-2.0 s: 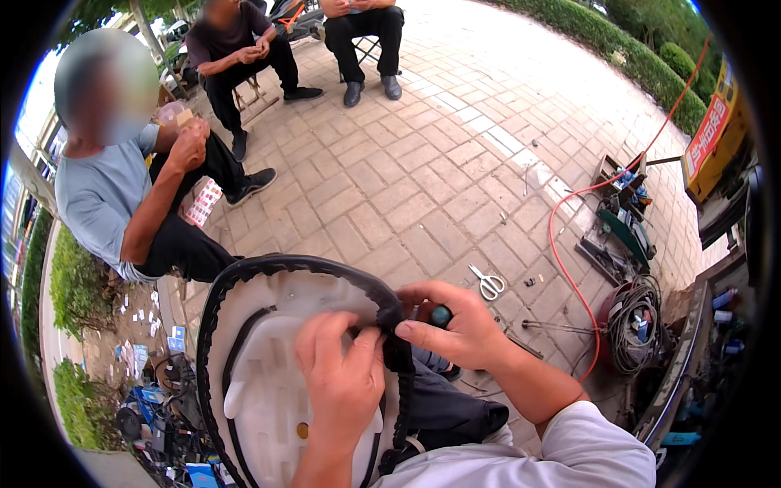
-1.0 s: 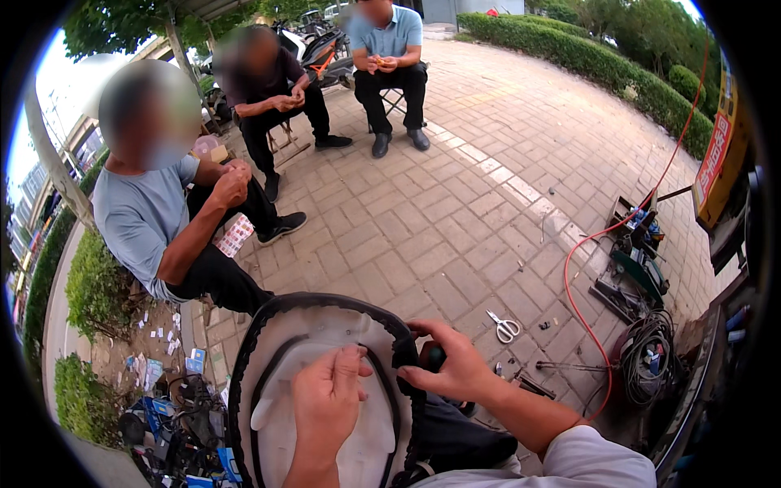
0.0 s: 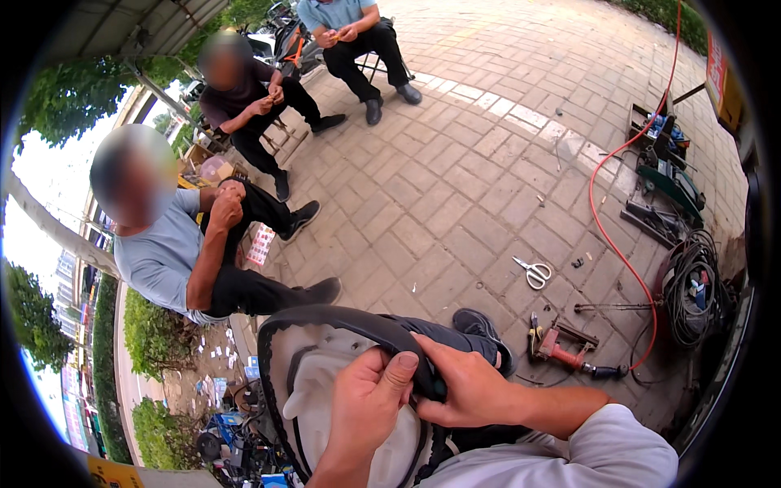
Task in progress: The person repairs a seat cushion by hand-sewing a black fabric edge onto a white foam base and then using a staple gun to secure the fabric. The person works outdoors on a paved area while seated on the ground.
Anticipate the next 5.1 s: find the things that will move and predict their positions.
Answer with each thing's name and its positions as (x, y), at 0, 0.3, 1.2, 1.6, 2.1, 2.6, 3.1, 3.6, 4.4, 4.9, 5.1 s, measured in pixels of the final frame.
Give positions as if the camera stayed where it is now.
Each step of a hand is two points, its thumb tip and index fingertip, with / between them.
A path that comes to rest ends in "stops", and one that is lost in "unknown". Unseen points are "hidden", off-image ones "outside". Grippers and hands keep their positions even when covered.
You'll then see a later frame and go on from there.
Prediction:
seat cushion with white base and black cover: (348, 396) (347, 398) (345, 394) (345, 389) (344, 385) (346, 384) (343, 383) (342, 392) (337, 385) (333, 370) (325, 385)
green-handled screwdriver: (438, 388) (442, 389) (446, 387) (448, 382) (433, 370) hidden hidden hidden (524, 315) (500, 324) (500, 324)
left hand: (406, 351)/(414, 365) (402, 371)/(402, 385) (412, 376)/(404, 384) (421, 374)/(402, 380) (420, 346)/(405, 357) (424, 350)/(418, 359) (417, 347)/(409, 352) (408, 356)/(404, 351) (358, 369)/(341, 374) (351, 364)/(336, 367) (375, 370)/(364, 367)
right hand: (420, 402)/(411, 334) (423, 405)/(413, 337) (424, 402)/(415, 335) (431, 400)/(419, 335) (430, 386)/(414, 331) (428, 341)/(421, 314) (429, 351)/(416, 316) (425, 347)/(417, 319) (522, 325)/(529, 309) (556, 374)/(565, 346) (563, 362)/(566, 338)

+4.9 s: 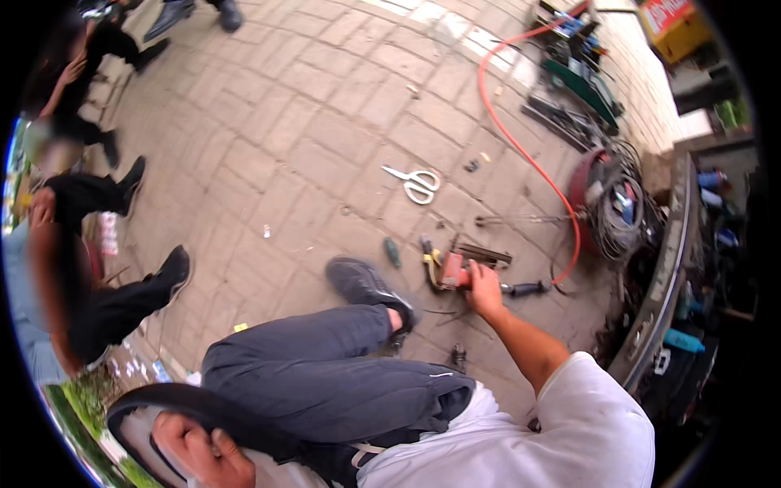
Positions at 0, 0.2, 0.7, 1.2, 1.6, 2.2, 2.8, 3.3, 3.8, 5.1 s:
seat cushion with white base and black cover: (207, 433) (212, 446) (230, 444) (236, 438) (238, 438) (250, 434) (250, 435) (241, 436) stops
red pneumatic staple gun: (473, 271) (479, 274) outside outside outside (318, 469) (326, 470) (394, 481) (398, 461) (434, 439)
left hand: (222, 419)/(209, 421) (254, 409)/(238, 414) (260, 394)/(251, 401) (254, 401)/(253, 400) (259, 406)/(259, 405) (275, 394)/(275, 391) (271, 397)/(274, 394) (259, 396)/(257, 394) (261, 410)/(256, 406) (272, 402)/(261, 404)
right hand: (471, 294)/(476, 263) (476, 281)/(475, 255) (459, 474)/(387, 433) outside/(319, 459) outside/(325, 473) (389, 481)/(362, 444) outside/(341, 444) outside/(371, 477) outside/(365, 475) outside/(371, 475)

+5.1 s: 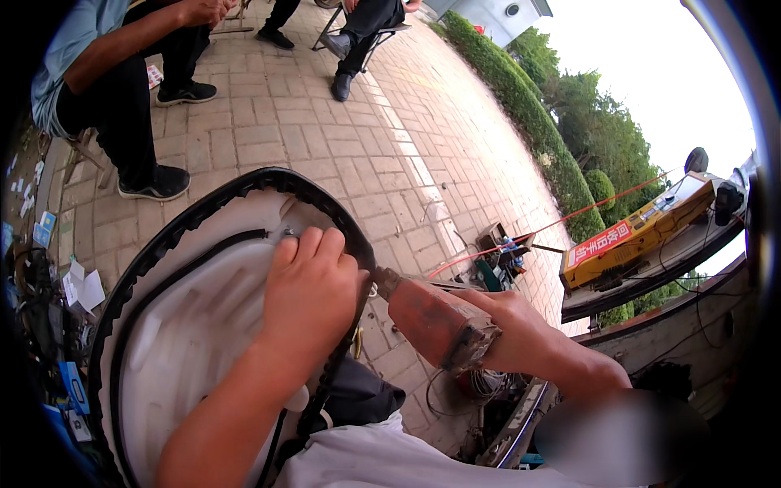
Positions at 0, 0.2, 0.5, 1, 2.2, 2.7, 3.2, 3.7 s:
seat cushion with white base and black cover: (226, 329) (226, 327) (228, 326) (226, 326) (244, 322) (253, 299) (275, 252) (297, 264)
red pneumatic staple gun: (443, 322) (446, 323) (432, 316) (423, 311) (391, 355) (372, 368) (443, 355) (443, 355)
left hand: (352, 279)/(342, 277) (351, 277)/(342, 279) (348, 283)/(342, 285) (348, 286)/(346, 287) (334, 280)/(348, 265) (308, 287)/(321, 271) (329, 255)/(339, 230) (337, 235)/(346, 229)
right hand: (456, 356)/(442, 301) (461, 348)/(445, 295) (454, 330)/(446, 295) (455, 322)/(451, 292) (383, 360)/(389, 353) (355, 371)/(363, 363) (319, 310)/(315, 244) (317, 279)/(319, 238)

